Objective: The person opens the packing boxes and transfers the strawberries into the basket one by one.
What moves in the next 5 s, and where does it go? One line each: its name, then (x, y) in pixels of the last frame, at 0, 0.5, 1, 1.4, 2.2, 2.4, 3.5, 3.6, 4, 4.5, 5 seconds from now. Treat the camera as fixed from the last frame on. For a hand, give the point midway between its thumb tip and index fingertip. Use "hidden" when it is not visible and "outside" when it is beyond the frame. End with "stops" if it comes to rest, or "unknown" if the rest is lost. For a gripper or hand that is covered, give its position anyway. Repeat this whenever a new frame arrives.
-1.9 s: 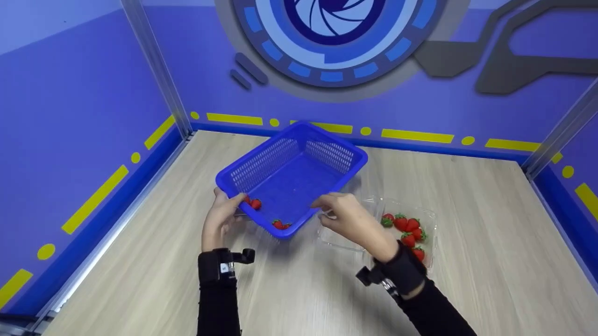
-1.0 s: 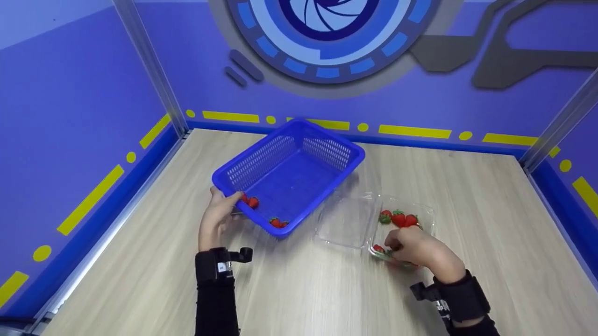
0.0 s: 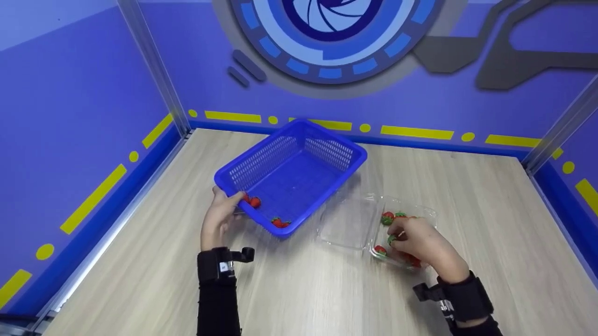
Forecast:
red strawberry: (395, 240) (411, 220) (414, 223) (392, 226) (291, 198) (284, 199) hidden hidden (320, 192) stops
right hand: (392, 243) (410, 224) (414, 227) (388, 230) (290, 205) (282, 206) (280, 197) (283, 198) (326, 211) (386, 251) (385, 255)

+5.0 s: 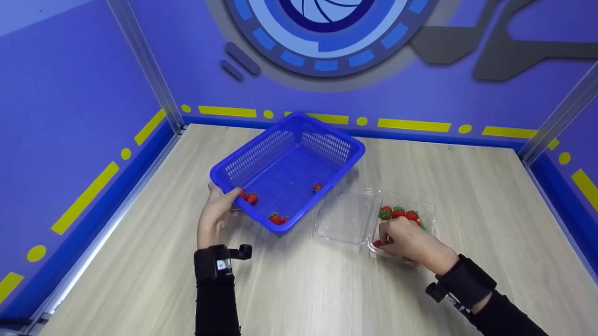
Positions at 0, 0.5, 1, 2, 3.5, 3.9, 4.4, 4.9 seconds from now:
red strawberry: (378, 244) (382, 243) (382, 243) (390, 218) (364, 218) (310, 203) (275, 185) (261, 172)
right hand: (384, 249) (383, 248) (385, 249) (391, 226) (365, 221) (312, 210) (277, 193) (272, 193)

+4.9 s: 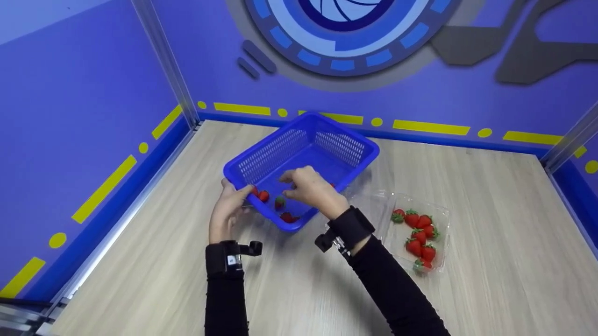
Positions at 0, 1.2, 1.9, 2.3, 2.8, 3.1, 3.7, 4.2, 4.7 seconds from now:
red strawberry: (414, 246) (414, 246) (414, 246) (406, 245) (402, 244) (401, 244) (404, 243) (411, 232) (425, 227)
right hand: (284, 192) (404, 223) (412, 245) (404, 248) (400, 250) (402, 249) (404, 248) (409, 236) (423, 230)

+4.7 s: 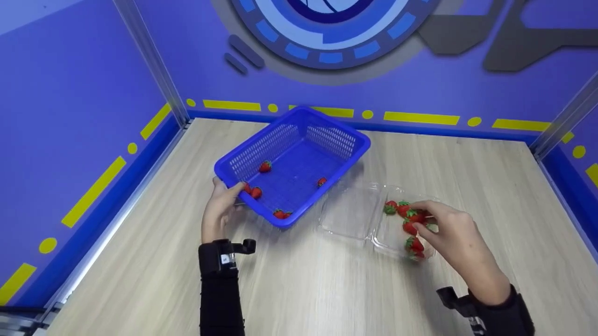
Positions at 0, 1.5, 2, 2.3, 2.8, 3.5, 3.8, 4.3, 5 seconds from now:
red strawberry: (416, 217) (402, 223) (364, 233) (338, 220) (295, 198) (281, 191) (286, 192) (295, 193) (306, 195)
right hand: (414, 221) (400, 228) (363, 238) (338, 227) (295, 206) (279, 198) (282, 196) (292, 199) (373, 218)

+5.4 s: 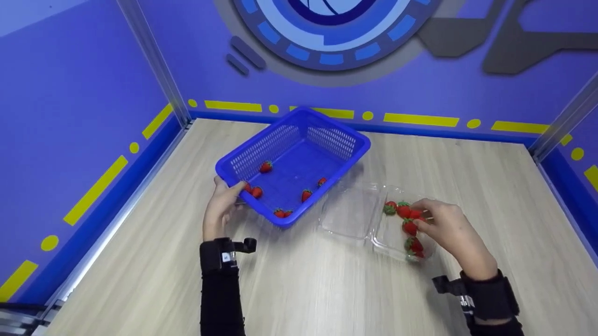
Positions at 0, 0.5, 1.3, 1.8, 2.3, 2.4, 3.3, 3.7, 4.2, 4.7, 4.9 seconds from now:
red strawberry: (409, 228) (409, 228) (404, 228) (403, 228) (408, 215) (413, 213) (422, 214) (397, 220) (333, 206) (289, 185) (281, 184)
right hand: (414, 219) (408, 224) (402, 233) (401, 232) (408, 219) (411, 216) (421, 216) (395, 223) (332, 212) (288, 190) (280, 189)

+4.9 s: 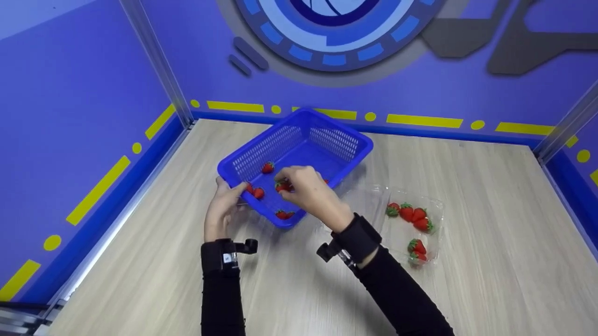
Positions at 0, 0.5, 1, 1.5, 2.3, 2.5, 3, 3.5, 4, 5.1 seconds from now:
red strawberry: (283, 186) (282, 187) (272, 203) stops
red strawberry: (416, 246) (416, 246) (416, 246) (416, 246) (416, 246) (411, 244) (404, 236) (403, 236) (405, 230) (430, 217)
right hand: (282, 190) (279, 190) (282, 186) (307, 194) (407, 242) (404, 246) (401, 242) (403, 243) (404, 235) (429, 221)

